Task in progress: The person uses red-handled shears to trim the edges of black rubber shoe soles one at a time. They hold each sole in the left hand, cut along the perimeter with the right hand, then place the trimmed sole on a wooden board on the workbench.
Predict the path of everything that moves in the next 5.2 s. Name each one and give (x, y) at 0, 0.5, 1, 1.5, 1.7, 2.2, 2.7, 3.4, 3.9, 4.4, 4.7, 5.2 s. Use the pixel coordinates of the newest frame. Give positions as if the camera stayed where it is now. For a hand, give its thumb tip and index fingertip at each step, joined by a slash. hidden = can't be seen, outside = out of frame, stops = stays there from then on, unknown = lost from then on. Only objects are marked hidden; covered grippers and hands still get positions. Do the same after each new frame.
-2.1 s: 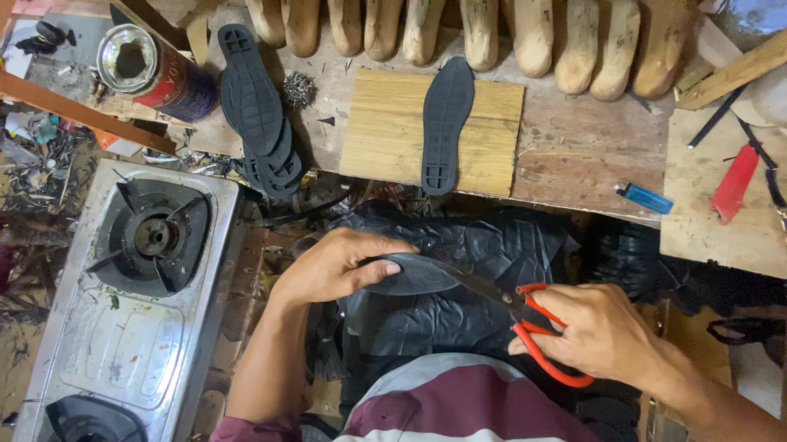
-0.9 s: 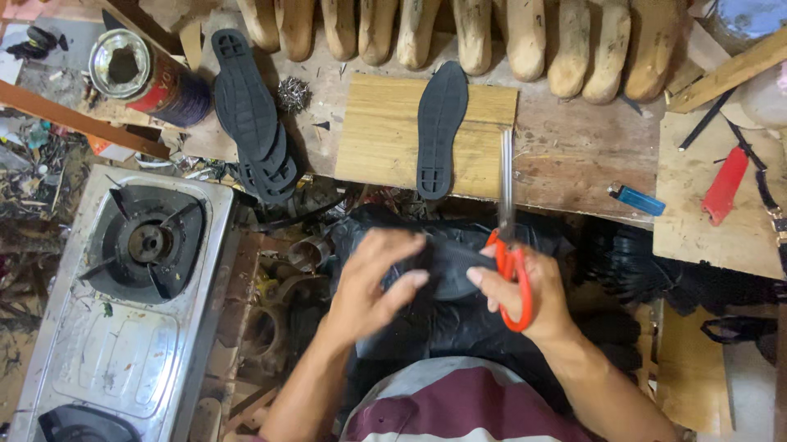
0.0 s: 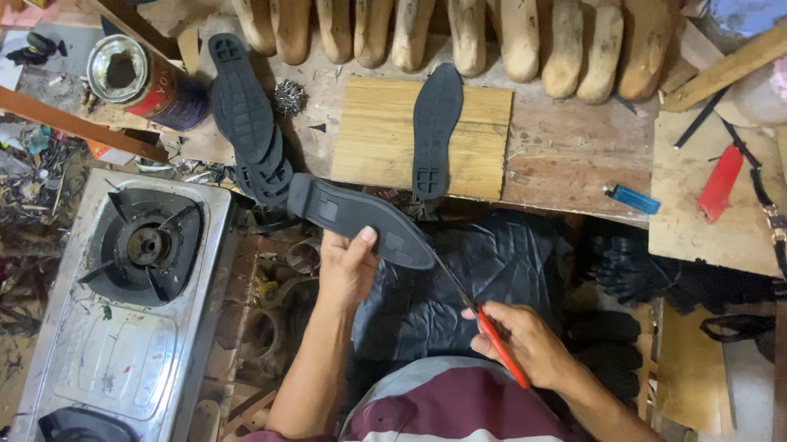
red-handled shears: (477, 312) (462, 296) (470, 308) (465, 296) (471, 306) (465, 298) (468, 298) (469, 295) (469, 298) (455, 286) (458, 278) (475, 293)
black rubber shoe sole: (362, 222) (372, 239) (373, 236) (379, 244) (382, 245) (399, 256) (403, 254) (407, 259) (404, 239) (412, 248) (418, 250) (401, 249)
left hand: (371, 231)/(359, 202) (384, 254)/(376, 229) (368, 237)/(371, 220) (392, 254)/(382, 226) (387, 259)/(382, 229) (402, 254)/(399, 240) (400, 251)/(399, 235) (408, 253)/(407, 234) (378, 232)/(388, 217) (393, 243)/(402, 237) (403, 253)/(410, 250) (386, 253)/(396, 231)
right hand: (470, 342)/(465, 316) (447, 331)/(470, 289) (461, 340)/(477, 319) (451, 332)/(472, 295) (464, 336)/(485, 316) (455, 333)/(477, 305) (456, 330)/(473, 309) (456, 328)/(472, 321) (460, 331)/(470, 306) (443, 315)/(463, 298) (441, 308)/(462, 282) (464, 331)/(487, 302)

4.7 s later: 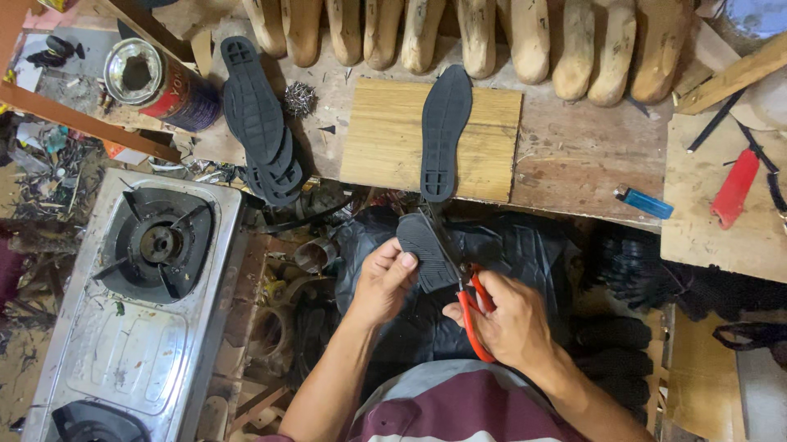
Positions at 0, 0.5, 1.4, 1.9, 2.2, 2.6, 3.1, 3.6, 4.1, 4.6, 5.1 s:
red-handled shears: (465, 280) (482, 296) (495, 304) (472, 291) (469, 285) (493, 299) (496, 295) (469, 291) (493, 271) (506, 287) (507, 286)
black rubber shoe sole: (425, 252) (408, 250) (412, 275) (399, 248) (411, 261) (403, 270) (400, 265) (404, 274) (414, 280) (384, 118) (479, 148)
left hand: (411, 255)/(417, 251) (393, 254)/(403, 233) (402, 282)/(408, 258) (385, 254)/(387, 229) (399, 266)/(404, 240) (393, 277)/(402, 251) (386, 267)/(396, 236) (364, 227)/(411, 225) (402, 239)/(414, 212) (382, 178)/(337, 162) (467, 204)/(443, 192)
right hand: (447, 310)/(469, 284) (470, 333)/(494, 305) (489, 342)/(511, 310) (461, 324)/(482, 300) (456, 326)/(476, 278) (489, 343)/(510, 307) (491, 336)/(516, 306) (457, 319)/(476, 289) (477, 295)/(504, 282) (491, 310)/(504, 306) (491, 308)/(506, 305)

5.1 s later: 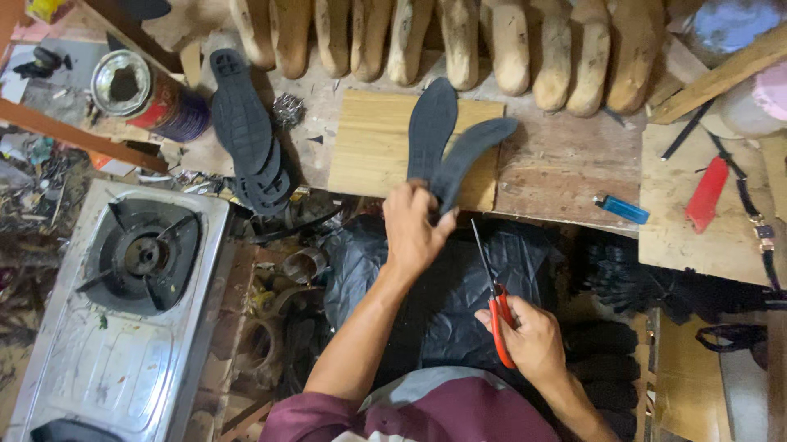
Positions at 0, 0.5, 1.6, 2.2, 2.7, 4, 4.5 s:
red-handled shears: (496, 292) (522, 286) (508, 281) (504, 285) (479, 284) (455, 312) (458, 314)
black rubber shoe sole: (465, 157) (475, 142) (480, 149) stops
black rubber shoe sole: (241, 112) (241, 112) (241, 112) (244, 137) (444, 288) (397, 257) (400, 259)
left hand: (454, 212)/(431, 200) (487, 224)/(472, 201) (299, 136)/(271, 117) (231, 149)/(216, 148) (425, 299)/(430, 277) (408, 276)/(400, 242) (408, 280)/(403, 247)
right hand: (481, 315)/(495, 311) (505, 303)/(512, 298) (497, 298)/(498, 294) (481, 309)/(498, 288) (455, 309)/(465, 285) (442, 338)/(455, 314) (444, 340)/(453, 324)

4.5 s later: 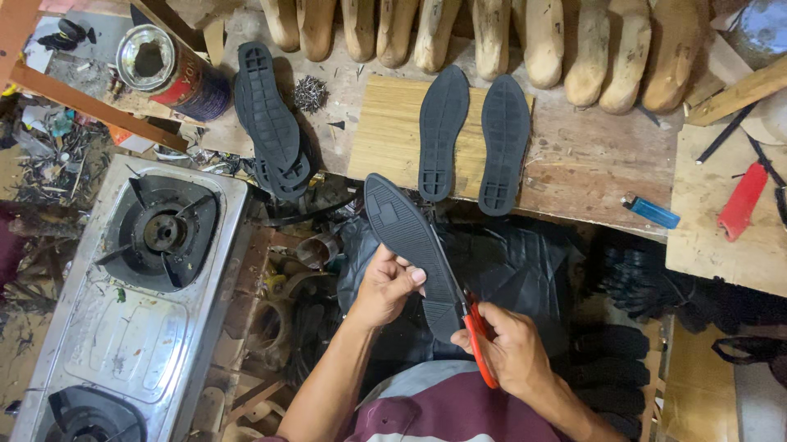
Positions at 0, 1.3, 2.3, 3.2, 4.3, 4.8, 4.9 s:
red-handled shears: (470, 309) (475, 301) (477, 301) (479, 297) (561, 243) (491, 276) (487, 288)
black rubber shoe sole: (414, 250) (422, 249) (422, 255) (430, 269) (488, 282) (413, 250) (391, 240)
left hand: (422, 272)/(417, 239) (413, 260)/(423, 245) (406, 257)/(420, 247) (418, 271)/(431, 264) (430, 299)/(437, 292) (405, 259)/(404, 236) (390, 252)/(384, 226)
right hand: (454, 334)/(465, 319) (459, 326)/(476, 309) (460, 324)/(486, 305) (462, 330)/(487, 298) (515, 278)/(517, 266) (465, 312)/(468, 297) (466, 321)/(472, 295)

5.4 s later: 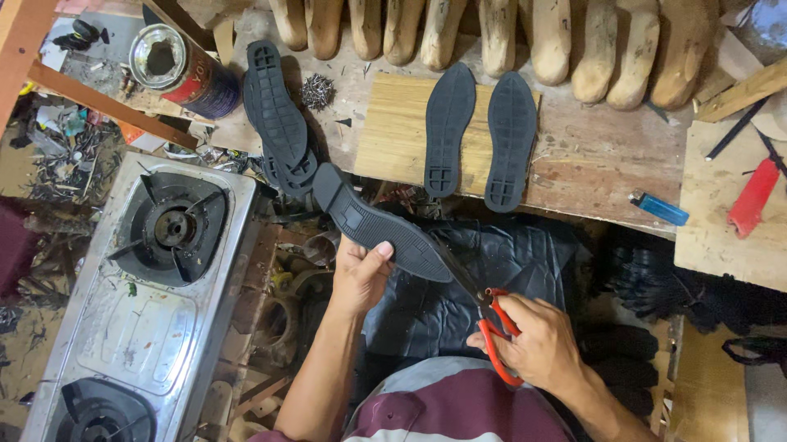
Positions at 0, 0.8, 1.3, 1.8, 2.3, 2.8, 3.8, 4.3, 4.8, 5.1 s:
red-handled shears: (484, 304) (486, 313) (484, 309) (482, 314) (479, 315) (480, 318) (501, 303) (495, 300) (502, 299) (515, 293)
black rubber shoe sole: (379, 228) (387, 239) (386, 233) (394, 247) (404, 254) (427, 268) (446, 276) (418, 254) (416, 265) (409, 180)
left hand: (387, 247)/(379, 220) (398, 267)/(395, 233) (388, 244)/(378, 207) (397, 257)/(392, 223) (399, 249)/(402, 231) (423, 257)/(427, 237) (434, 263)/(435, 239) (409, 259)/(413, 223) (406, 268)/(419, 239) (397, 199)/(397, 182)
right hand: (470, 340)/(495, 308) (477, 349)/(500, 325) (474, 342)/(492, 317) (474, 341)/(491, 327) (470, 343)/(482, 331) (471, 342)/(481, 340) (483, 339)/(482, 317) (474, 333)/(499, 301) (493, 337)/(515, 301) (499, 322)/(512, 308)

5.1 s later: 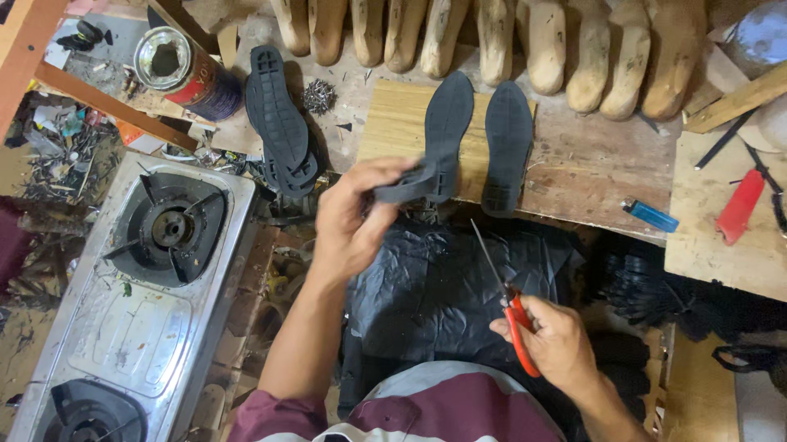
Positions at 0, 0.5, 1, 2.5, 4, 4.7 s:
red-handled shears: (510, 298) (504, 313) (489, 314) (497, 304) (469, 277) (506, 286)
black rubber shoe sole: (408, 183) (441, 139) (447, 130) stops
black rubber shoe sole: (278, 109) (278, 109) (278, 109) (278, 109) (441, 324) (421, 253)
left hand: (396, 202)/(397, 185) (438, 221)/(439, 175) (456, 194)/(447, 168) (347, 138)/(314, 110) (458, 274)/(460, 258) (423, 265)/(422, 240)
right hand: (495, 327)/(508, 312) (490, 336)/(503, 333) (476, 334)/(489, 330) (486, 326)/(498, 316) (451, 307)/(456, 291) (483, 320)/(492, 296)

